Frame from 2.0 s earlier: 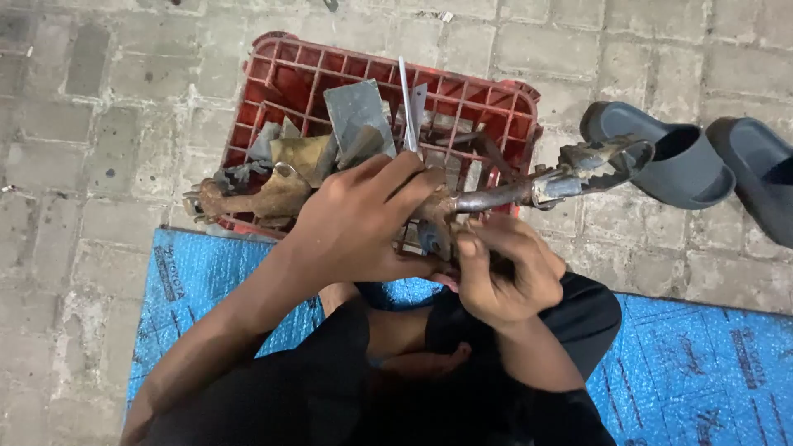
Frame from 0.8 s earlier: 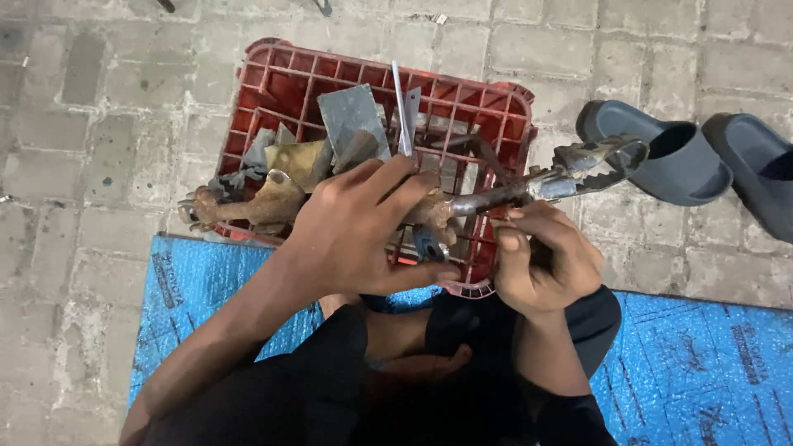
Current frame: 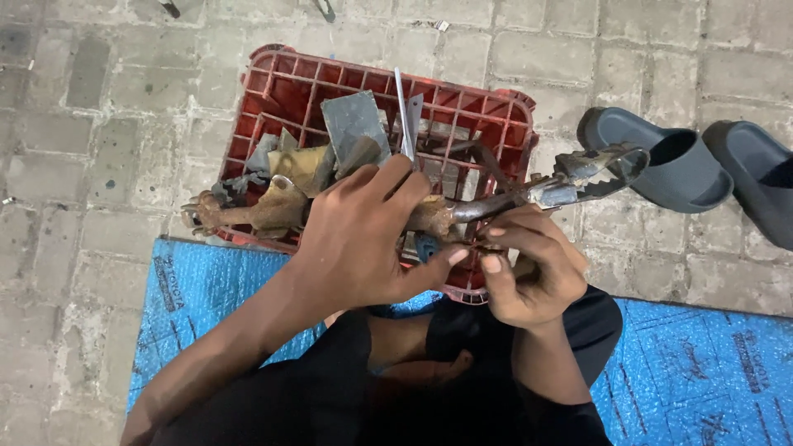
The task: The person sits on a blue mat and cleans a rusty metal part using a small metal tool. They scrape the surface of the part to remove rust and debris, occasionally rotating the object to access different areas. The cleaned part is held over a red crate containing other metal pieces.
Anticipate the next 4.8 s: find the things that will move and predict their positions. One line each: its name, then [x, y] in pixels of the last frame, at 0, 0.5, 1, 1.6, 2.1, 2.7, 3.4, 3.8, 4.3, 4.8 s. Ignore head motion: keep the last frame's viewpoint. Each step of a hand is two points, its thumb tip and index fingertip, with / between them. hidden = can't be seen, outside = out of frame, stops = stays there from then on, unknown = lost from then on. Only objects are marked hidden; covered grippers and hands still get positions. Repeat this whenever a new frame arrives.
left hand: [463, 248]/[425, 197] [449, 256]/[421, 193] [452, 259]/[427, 188] stops
right hand: [487, 251]/[498, 240] [486, 236]/[466, 243] [475, 250]/[463, 251] [469, 247]/[458, 252] [496, 232]/[487, 232] [496, 230]/[493, 233] [469, 255]/[471, 252] [494, 221]/[487, 216] [472, 249]/[470, 246] [470, 256]/[468, 253]

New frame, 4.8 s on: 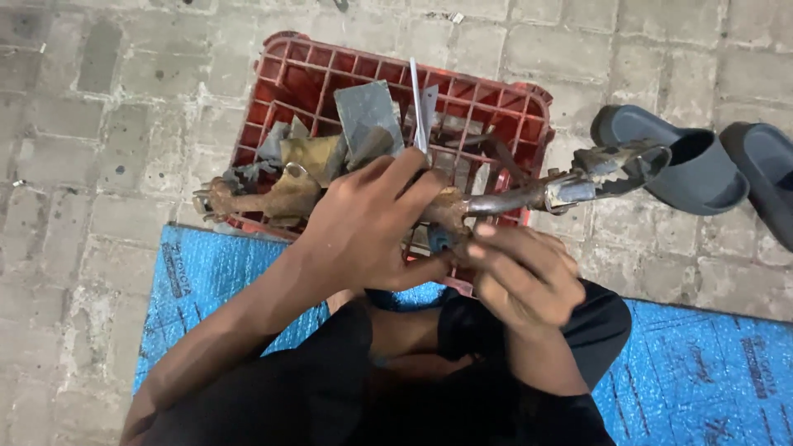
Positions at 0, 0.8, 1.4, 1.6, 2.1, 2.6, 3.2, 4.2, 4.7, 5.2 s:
small dark scraping tool: hidden hidden hidden hidden hidden hidden hidden [464, 242] [487, 238] [480, 236]
right hand: [479, 253]/[477, 250] [490, 247]/[495, 245] [488, 241]/[481, 235] [498, 246]/[496, 244] [507, 239]/[493, 228] [504, 232]/[488, 216] [501, 229]/[488, 216] [488, 243]/[477, 240] [514, 230]/[505, 235] [479, 248]/[491, 240]

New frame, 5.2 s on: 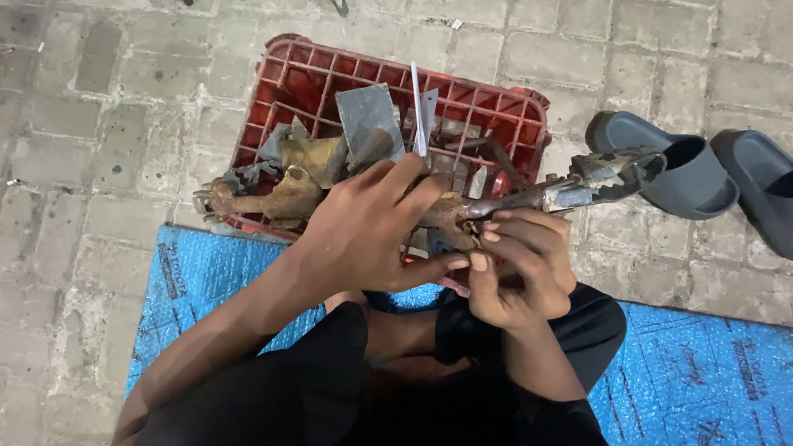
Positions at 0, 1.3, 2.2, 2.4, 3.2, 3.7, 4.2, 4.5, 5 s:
rusty metal footrest bar: [442, 212] [439, 213] [444, 213] [448, 212] [451, 214] [451, 214] [441, 212] [429, 199] [429, 204]
small dark scraping tool: [477, 237] [455, 245] [472, 264] [466, 258] [461, 259] [449, 248] [446, 246] [444, 244] hidden
left hand: [459, 258]/[444, 178] [440, 265]/[439, 183] [461, 271]/[443, 183] [451, 271]/[444, 186] [449, 269]/[444, 183] [441, 261]/[448, 182] [443, 260]/[467, 181] [440, 254]/[465, 207] [443, 234]/[452, 221]
right hand: [475, 248]/[487, 240] [457, 268]/[460, 245] [478, 277]/[484, 276] [468, 280]/[476, 274] [459, 292]/[459, 281] [453, 283]/[445, 264] [451, 266]/[464, 259] [458, 266]/[462, 261] [510, 179]/[520, 155]

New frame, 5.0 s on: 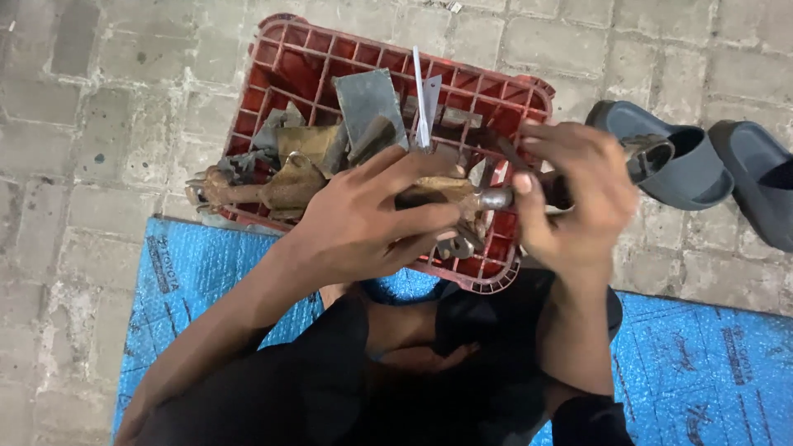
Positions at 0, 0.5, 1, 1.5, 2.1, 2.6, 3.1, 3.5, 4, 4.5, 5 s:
rusty metal footrest bar: [434, 193] [438, 194] [436, 196] [426, 183] [420, 187] [419, 185] [421, 184] [421, 181] [420, 180] [417, 180] [419, 187]
left hand: [447, 224]/[458, 211] [434, 223]/[449, 211] [439, 232]/[460, 220] [451, 226]/[428, 228] [451, 230]/[450, 213] [456, 229]/[456, 216] [463, 238]/[474, 217] [463, 235]/[468, 214] [462, 241]/[466, 225] [461, 232]/[465, 214] [454, 236]/[446, 230]
right hand: [515, 168]/[525, 144] [497, 203]/[495, 181] [493, 199]/[494, 179] [495, 197]/[495, 176] [499, 196]/[497, 178] [496, 200]/[496, 175] [495, 198]/[494, 175] [492, 198]/[494, 175] [495, 199]/[498, 172] [491, 199]/[494, 174] [481, 207]/[490, 178]

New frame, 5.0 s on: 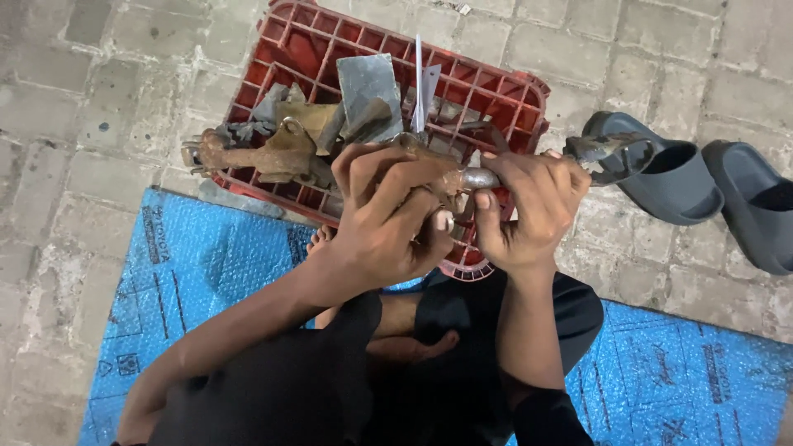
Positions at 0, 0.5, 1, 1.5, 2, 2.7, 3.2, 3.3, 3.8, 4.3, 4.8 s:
left hand: [445, 211]/[438, 205] [437, 216]/[430, 202] [434, 203]/[432, 196] [437, 203]/[437, 193] [433, 198]/[434, 186] [445, 215]/[451, 206] [448, 207]/[446, 197] [454, 210]/[448, 198] [441, 196]/[440, 190] [445, 200]/[439, 194] [447, 199]/[443, 193]

